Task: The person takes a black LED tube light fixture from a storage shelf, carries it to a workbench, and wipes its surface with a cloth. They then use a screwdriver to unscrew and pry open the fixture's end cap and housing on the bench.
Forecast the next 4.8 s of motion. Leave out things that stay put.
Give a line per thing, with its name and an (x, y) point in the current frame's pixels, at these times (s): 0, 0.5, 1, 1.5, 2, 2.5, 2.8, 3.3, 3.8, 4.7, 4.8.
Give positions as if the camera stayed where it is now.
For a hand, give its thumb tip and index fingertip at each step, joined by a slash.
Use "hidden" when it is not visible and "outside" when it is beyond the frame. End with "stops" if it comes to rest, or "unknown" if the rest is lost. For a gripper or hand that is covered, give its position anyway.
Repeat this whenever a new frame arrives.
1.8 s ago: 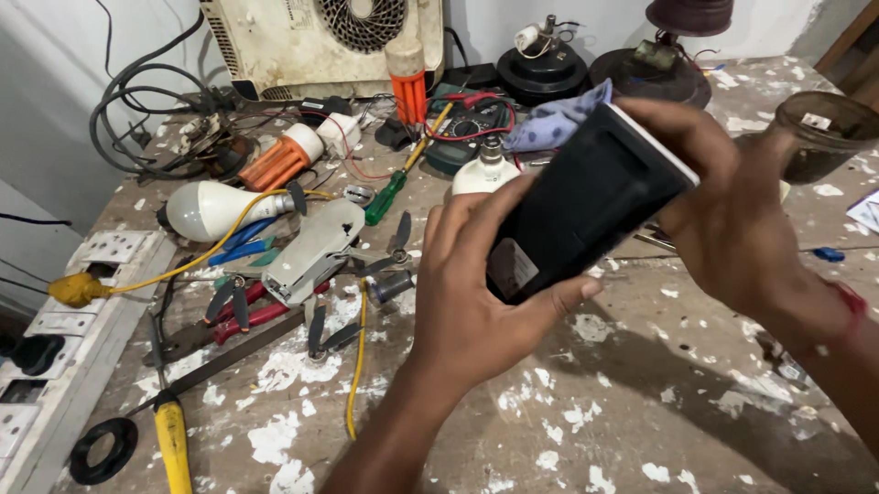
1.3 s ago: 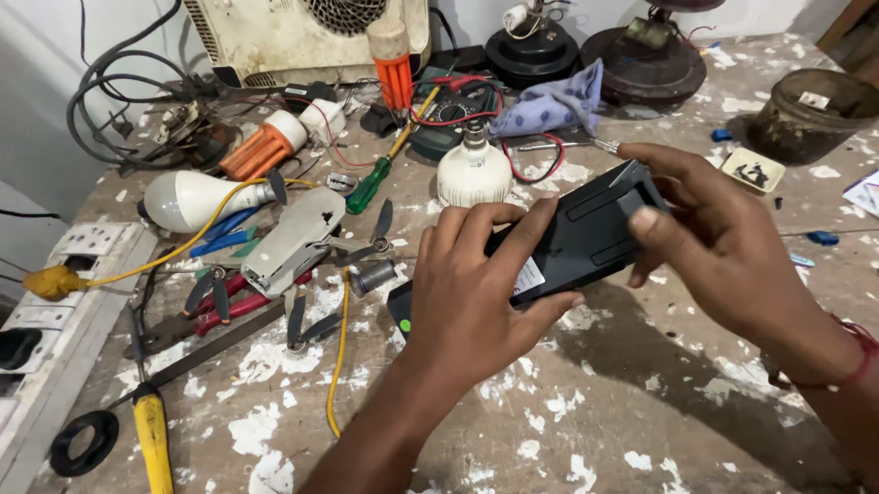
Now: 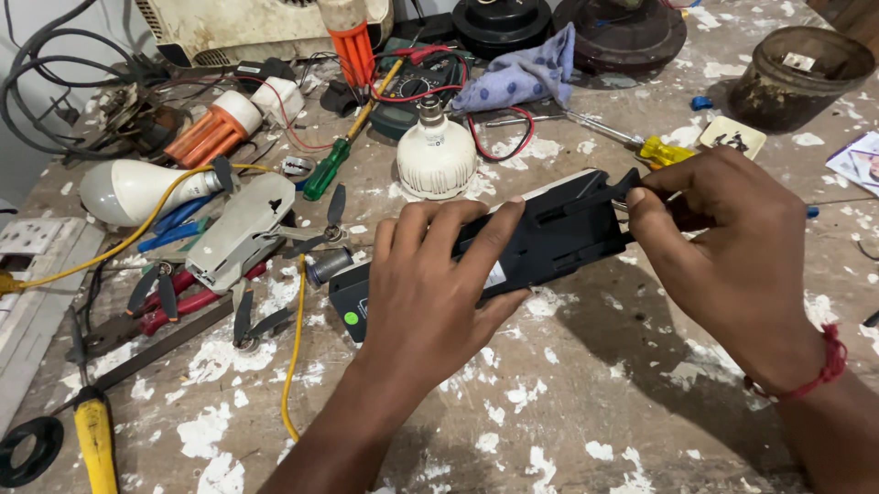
black LED light fixture: (488, 258) (522, 236) (656, 196) (673, 190) (657, 179) (646, 181) (646, 179) (629, 173) (606, 181) (519, 279) (517, 277)
left hand: (522, 300)/(515, 203) (540, 303)/(505, 186) (553, 337)/(510, 209) (558, 342)/(496, 189) (545, 305)/(487, 175) (547, 313)/(483, 178) (543, 312)/(480, 175) (527, 310)/(471, 167) (501, 270)/(460, 204) (528, 297)/(506, 284) (520, 289)/(500, 284)
right hand: (635, 193)/(649, 184) (623, 208)/(619, 194) (800, 132)/(754, 93) (817, 132)/(760, 95) (805, 138)/(761, 88) (804, 139)/(745, 96) (810, 139)/(745, 116) (783, 115)/(736, 116) (739, 126)/(701, 136) (624, 170)/(600, 193) (653, 167)/(631, 180)

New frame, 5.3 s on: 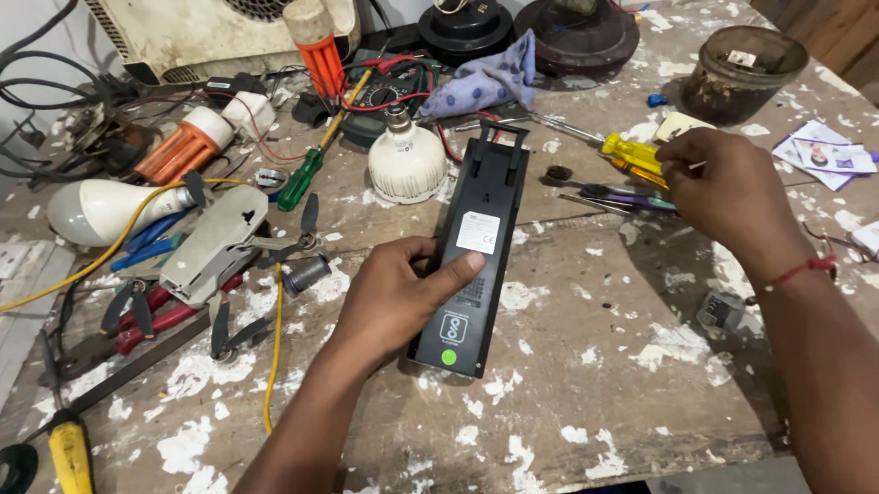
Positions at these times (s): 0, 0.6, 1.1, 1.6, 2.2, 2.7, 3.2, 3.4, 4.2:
yellow screwdriver handle: (639, 152) (643, 155) (640, 153) (651, 134) (543, 217) (523, 213) (502, 220) (509, 205) (509, 205)
steel screwdriver shaft: (564, 128) (567, 129) (566, 129) (543, 147) (509, 174) (503, 165) (497, 167) (508, 165) (508, 165)
left hand: (477, 262)/(458, 266) (475, 258)/(443, 267) (472, 255)/(437, 265) (469, 254)/(434, 263) (466, 253)/(433, 263) (464, 254)/(428, 271) (443, 239)/(409, 253) (444, 247)/(414, 263) (439, 245)/(412, 260)
right hand: (665, 166)/(666, 157) (653, 163)/(657, 146) (655, 167)/(661, 148) (672, 124)/(678, 120) (536, 240)/(554, 214) (536, 227)/(548, 210) (521, 207)/(524, 191) (561, 164)/(552, 150) (537, 121)/(536, 103)

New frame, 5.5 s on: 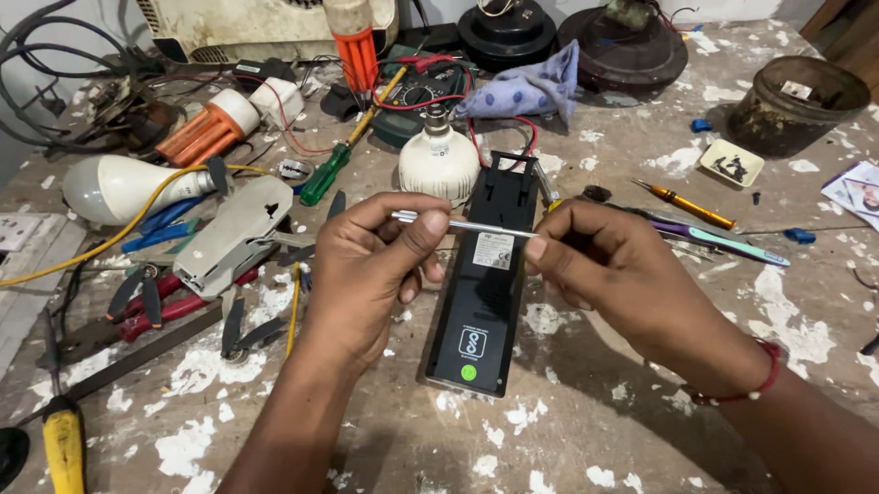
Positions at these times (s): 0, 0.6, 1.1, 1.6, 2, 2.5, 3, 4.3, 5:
yellow screwdriver handle: (556, 210) (556, 210) (575, 242) (576, 228) (607, 207) (600, 214) (599, 218) (544, 285) (543, 283)
steel screwdriver shaft: (541, 178) (541, 178) (543, 182) (545, 183) (563, 135) (546, 139) (540, 146) (419, 220) (427, 203)
steel screwdriver shaft: (467, 225) (472, 228) (484, 253) (478, 231) (468, 254) (499, 279) (493, 279) hidden hidden
left hand: (438, 220)/(442, 208) (446, 225)/(452, 213) (475, 251)/(466, 249) (468, 258)/(458, 254) (478, 262)/(474, 253) (504, 286)/(495, 260) (503, 274)/(485, 239) (485, 260)/(483, 245) (503, 275)/(497, 240)
right hand: (536, 249)/(537, 263) (559, 241)/(549, 252) (574, 219)/(585, 213) (559, 235)/(577, 209) (593, 213)/(609, 186) (586, 219)/(595, 189) (587, 220)/(589, 190) (522, 300)/(529, 269) (537, 295)/(533, 287)

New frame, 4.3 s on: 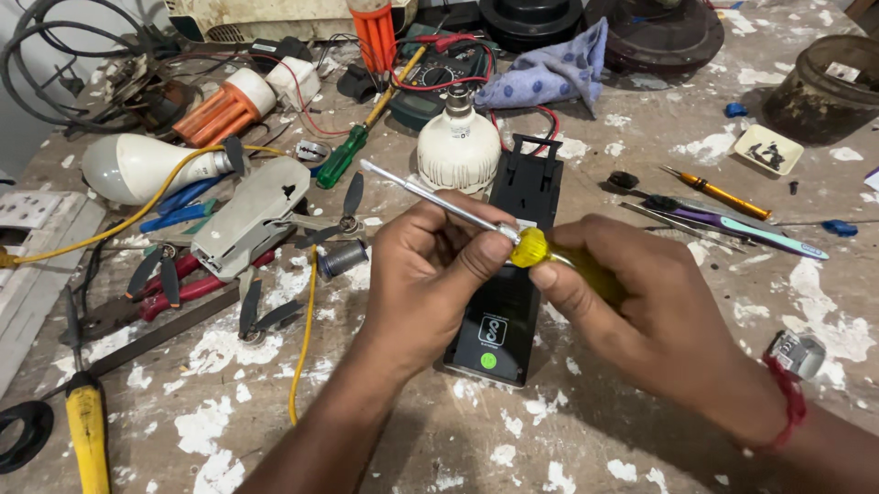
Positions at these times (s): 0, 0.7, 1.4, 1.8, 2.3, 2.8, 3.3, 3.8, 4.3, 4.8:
yellow screwdriver handle: (566, 266) (566, 263) (569, 285) (576, 263) (567, 247) (561, 246) (558, 251) (575, 255) (576, 257) (574, 243)
steel screwdriver shaft: (437, 200) (446, 183) (439, 194) (425, 191) (408, 186) (419, 178) (422, 194) (432, 184) (432, 182) (381, 175)
left hand: (505, 240)/(503, 225) (524, 254)/(518, 220) (501, 250)/(509, 221) (491, 237)/(498, 203) (487, 229)/(488, 196) (487, 233)/(483, 192) (499, 222)/(498, 196) (505, 222)/(499, 195) (486, 213)/(487, 184) (397, 169)/(425, 183)
right hand: (542, 281)/(549, 251) (558, 277)/(552, 269) (563, 251)/(532, 265) (549, 289)/(571, 239) (557, 278)/(565, 229) (555, 265)/(547, 239) (581, 225)/(559, 268) (595, 224)/(564, 281) (595, 219)/(557, 280) (597, 221)/(562, 243)

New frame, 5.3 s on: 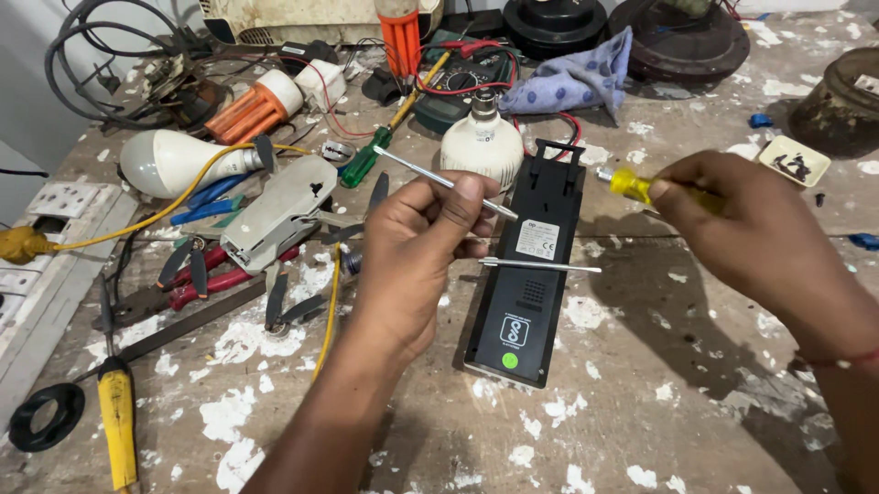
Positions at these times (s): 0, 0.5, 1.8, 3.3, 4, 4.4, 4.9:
yellow screwdriver handle: (659, 192) (630, 232) (587, 212) (622, 218) (632, 206) (629, 209) (629, 213)
steel screwdriver shaft: (445, 182) (434, 207) (461, 214) hidden hidden hidden hidden
steel screwdriver shaft: (540, 265) (540, 265) (438, 242) (507, 219) (522, 220) stops
left hand: (472, 183)/(489, 193) (444, 244)/(425, 238) (433, 171)/(459, 201) (518, 222)/(519, 201) (519, 229)/(523, 210) (519, 229)/(523, 210) (514, 234)/(525, 216)
right hand: (655, 191)/(665, 180) (624, 250)/(648, 234) (599, 239)/(607, 210) (611, 241)/(626, 202) (630, 230)/(645, 196) (633, 229)/(639, 191) (634, 238)/(633, 194)

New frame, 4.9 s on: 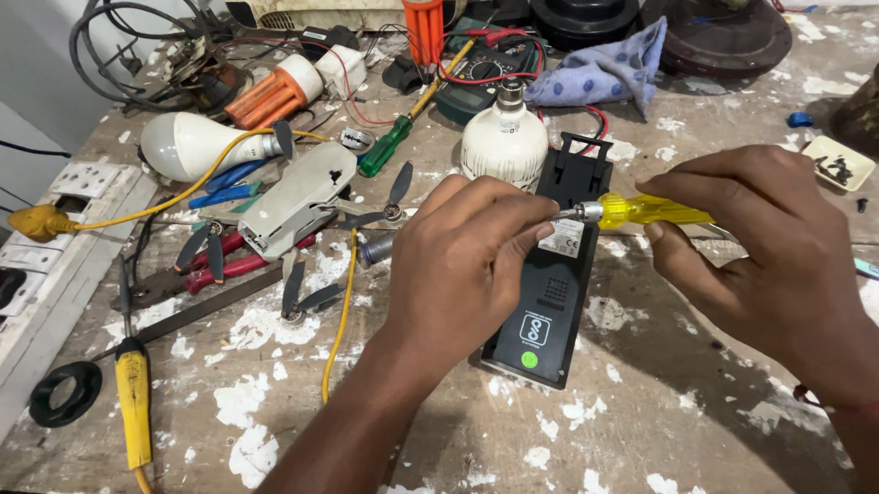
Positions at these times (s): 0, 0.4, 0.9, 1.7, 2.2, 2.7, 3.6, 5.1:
yellow screwdriver handle: (657, 210) (664, 222) (668, 234) (662, 242) (667, 240) (665, 237) (607, 265) (583, 242)
steel screwdriver shaft: (549, 217) (556, 221) (563, 230) (564, 241) (554, 233) (549, 226) (482, 160) (458, 164)
left hand: (536, 228)/(549, 209) (536, 234)/(552, 215) (542, 241)/(557, 226) (552, 249)/(560, 236) (553, 242)/(558, 222) (524, 231)/(547, 208) (550, 227)/(555, 208) (509, 207)/(527, 192)
right hand: (661, 237)/(662, 190) (661, 231)/(647, 199) (643, 262)/(650, 213) (634, 270)/(640, 219) (643, 265)/(652, 215) (639, 260)/(649, 214) (617, 257)/(571, 237) (644, 244)/(630, 198)

